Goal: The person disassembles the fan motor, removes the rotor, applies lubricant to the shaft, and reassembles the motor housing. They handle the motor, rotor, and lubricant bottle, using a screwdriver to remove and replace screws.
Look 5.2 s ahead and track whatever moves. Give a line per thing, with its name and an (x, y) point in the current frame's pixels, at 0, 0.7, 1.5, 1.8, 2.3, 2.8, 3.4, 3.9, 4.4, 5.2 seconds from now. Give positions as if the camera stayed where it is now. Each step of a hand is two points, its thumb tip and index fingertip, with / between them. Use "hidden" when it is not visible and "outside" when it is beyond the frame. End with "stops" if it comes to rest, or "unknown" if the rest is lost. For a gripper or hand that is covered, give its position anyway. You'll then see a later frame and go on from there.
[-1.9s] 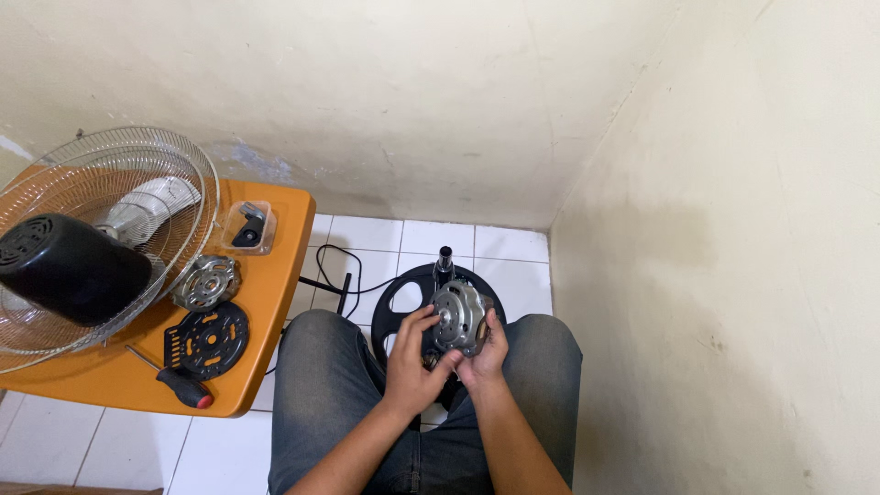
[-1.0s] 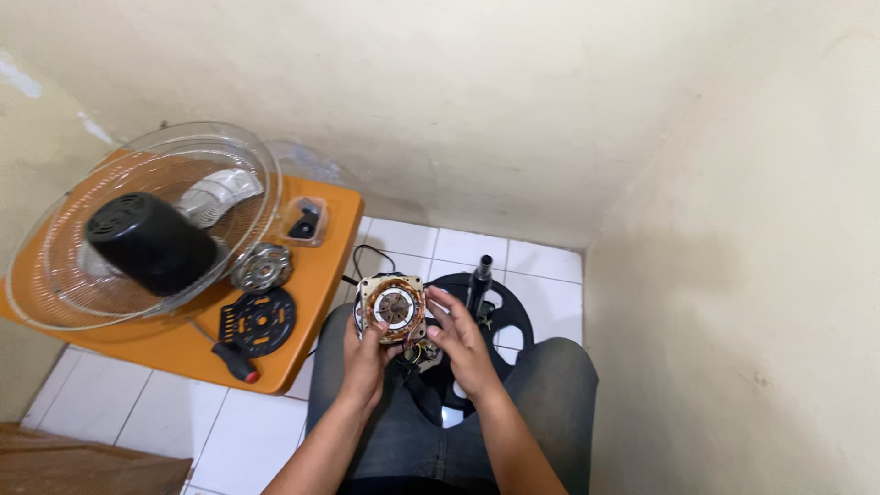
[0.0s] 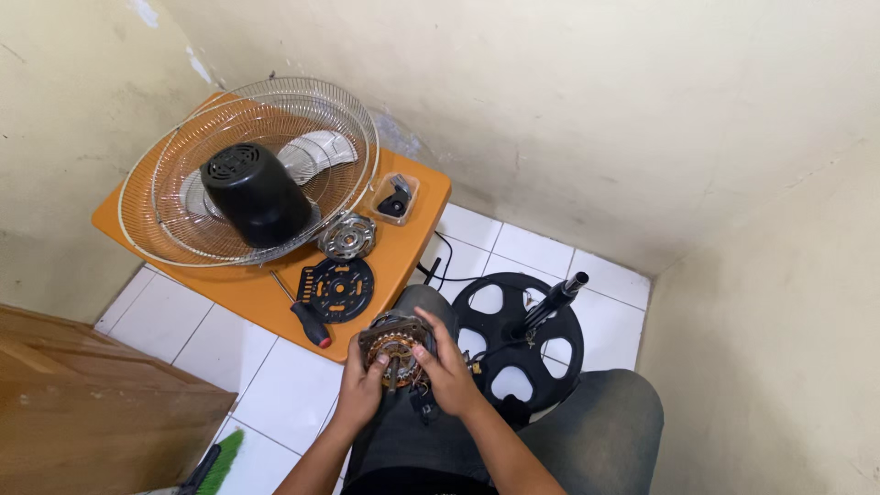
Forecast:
fan motor with copper windings: (397, 349) (398, 355) (407, 343) (403, 342) (408, 342) (409, 341) (406, 340) (409, 342) (424, 346) (414, 339)
left hand: (384, 353)/(375, 327) (384, 357)/(377, 336) (394, 341)/(384, 321) (393, 341)/(383, 321) (395, 346)/(372, 314) (398, 345)/(381, 316) (394, 347)/(380, 316) (396, 351)/(383, 319) (409, 358)/(397, 324) (400, 348)/(385, 319)
right hand: (417, 344)/(417, 311) (413, 346)/(418, 329) (428, 333)/(429, 318) (422, 332)/(422, 310) (427, 331)/(427, 312) (427, 332)/(426, 314) (437, 328)/(442, 311) (494, 347)/(495, 308) (480, 347)/(484, 305) (472, 366)/(482, 324)

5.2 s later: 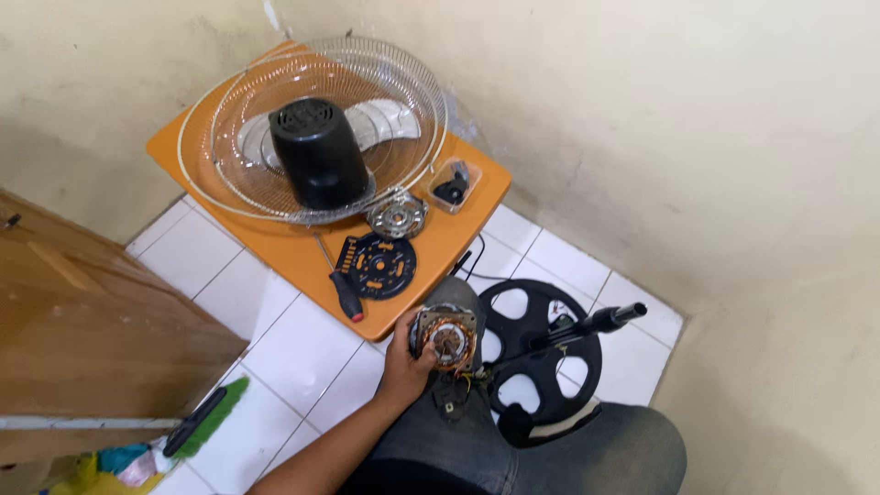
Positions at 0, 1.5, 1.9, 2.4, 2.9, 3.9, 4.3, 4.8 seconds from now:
right hand: (532, 393)/(549, 350) (455, 344)/(465, 321) (456, 344)/(464, 319) (460, 347)/(468, 322) (458, 341)/(466, 317) (452, 353)/(467, 325) (459, 343)/(469, 321) (455, 345)/(466, 314)

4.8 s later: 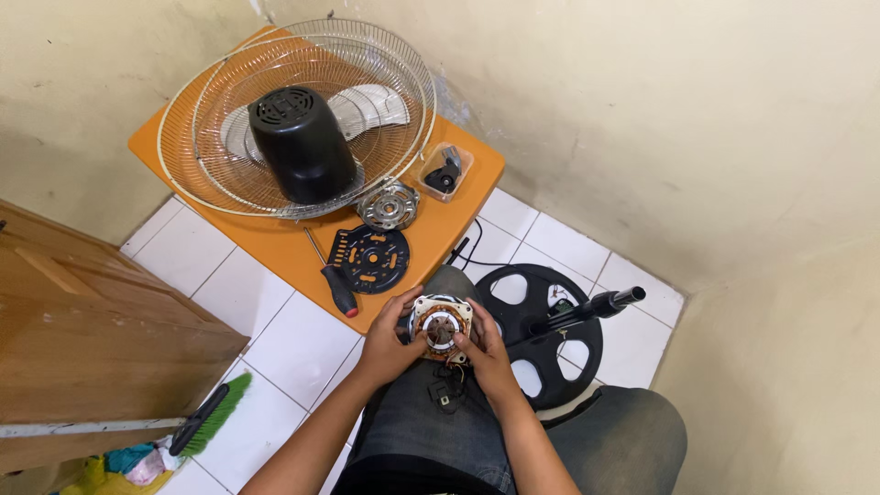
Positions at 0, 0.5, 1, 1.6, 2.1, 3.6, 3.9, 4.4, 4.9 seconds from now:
fan motor with copper windings: (440, 327) (442, 333) (445, 329) (443, 329) (442, 328) (436, 335) (433, 339) (438, 338) (458, 328)
silver motor end cover: (388, 205) (388, 205) (388, 205) (393, 203) (404, 241) (435, 340) (433, 346) (439, 345) (462, 330)
left hand: (426, 338)/(420, 289) (428, 346)/(425, 300) (430, 338)/(441, 296) (392, 228)/(401, 212) (369, 241)/(376, 231) (412, 321)/(418, 302) (409, 334)/(414, 305) (421, 340)/(416, 304) (444, 321)/(438, 298)
right hand: (455, 335)/(465, 302) (455, 340)/(463, 304) (459, 338)/(468, 304) (453, 335)/(460, 298) (456, 332)/(463, 301) (448, 350)/(457, 304) (447, 360)/(454, 306) (454, 340)/(458, 306) (491, 319)/(483, 300)

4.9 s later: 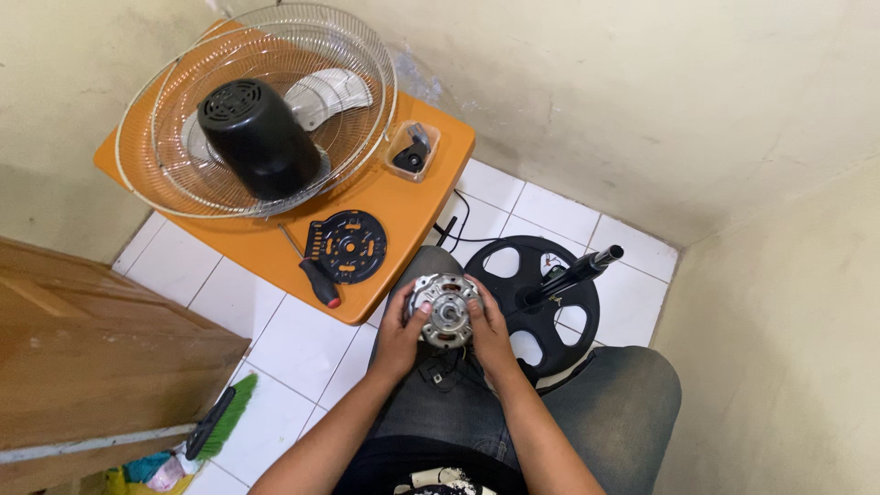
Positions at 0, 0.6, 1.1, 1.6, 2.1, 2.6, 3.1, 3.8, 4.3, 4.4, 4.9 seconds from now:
fan motor with copper windings: (441, 311) (508, 306) (493, 306) (429, 335) (418, 331) (424, 308) (423, 307) (435, 324) (456, 338) (456, 338) (444, 335)
silver motor end cover: (445, 312) (537, 312) (521, 311) (432, 339) (417, 335) (425, 300) (424, 297) (438, 326) (459, 358) (459, 360) (446, 354)
left hand: (426, 305)/(420, 283) (541, 359)/(489, 270) (510, 368)/(464, 270) (417, 342)/(411, 300) (405, 337)/(398, 303) (408, 296)/(413, 277) (404, 281)/(412, 275) (426, 325)/(422, 286) (447, 377)/(441, 300) (442, 377)/(440, 300) (422, 376)/(430, 307)
right hand: (471, 298)/(465, 280) (559, 293)/(516, 269) (542, 293)/(500, 279) (448, 326)/(448, 295) (428, 348)/(436, 299) (447, 300)/(446, 282) (459, 302)/(450, 281) (434, 351)/(447, 294) (444, 366)/(469, 302) (442, 367)/(471, 305) (442, 364)/(458, 304)

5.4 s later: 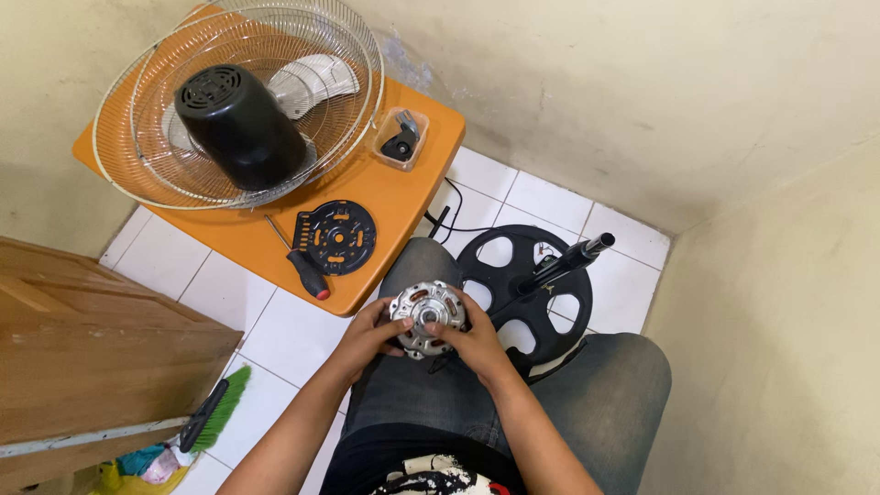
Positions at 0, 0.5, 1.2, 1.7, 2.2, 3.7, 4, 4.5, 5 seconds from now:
fan motor with copper windings: (426, 320) (423, 319) (408, 321) (414, 322) (402, 319) (400, 302) stops
silver motor end cover: (426, 318) (423, 325) (408, 339) (414, 340) (404, 337) (401, 318) stops
left hand: (409, 320)/(408, 306) (411, 345)/(400, 300) (393, 359)/(392, 299) (397, 361)/(401, 300) (392, 355)/(389, 291) (394, 346)/(386, 281) (397, 341)/(387, 278) (384, 319)/(388, 280) (374, 281)/(390, 274)
right hand: (427, 330)/(441, 292) (423, 344)/(437, 284) (424, 359)/(420, 289) (408, 358)/(417, 295) (401, 350)/(407, 287) (400, 338)/(406, 276) (404, 337)/(409, 275) (399, 341)/(409, 276) (392, 339)/(416, 275)

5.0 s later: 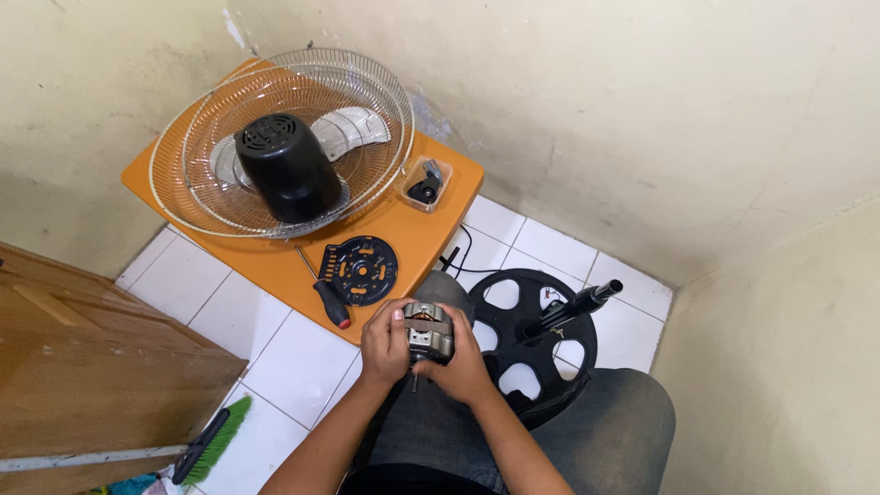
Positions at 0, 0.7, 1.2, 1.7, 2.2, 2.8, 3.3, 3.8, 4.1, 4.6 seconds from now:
black pivot bracket with metal plate: (425, 186) (425, 186) (425, 186) (425, 186) (433, 179) (429, 176) (433, 183) (381, 313) (392, 324) (403, 329)
left hand: (398, 309)/(413, 303) (388, 324)/(403, 311) (386, 319)/(407, 309) (413, 242)/(416, 228) (432, 197)/(422, 177) (421, 180)/(417, 179) (410, 184)/(419, 174) (343, 290)/(382, 296) (390, 346)/(394, 316) (381, 343)/(411, 327)
right hand: (413, 365)/(437, 306) (422, 326)/(434, 311) (394, 362)/(428, 308) (408, 364)/(427, 313) (410, 364)/(428, 311) (410, 364)/(426, 311) (407, 365)/(427, 311) (407, 364)/(428, 310) (404, 366)/(427, 300) (406, 367)/(416, 307)

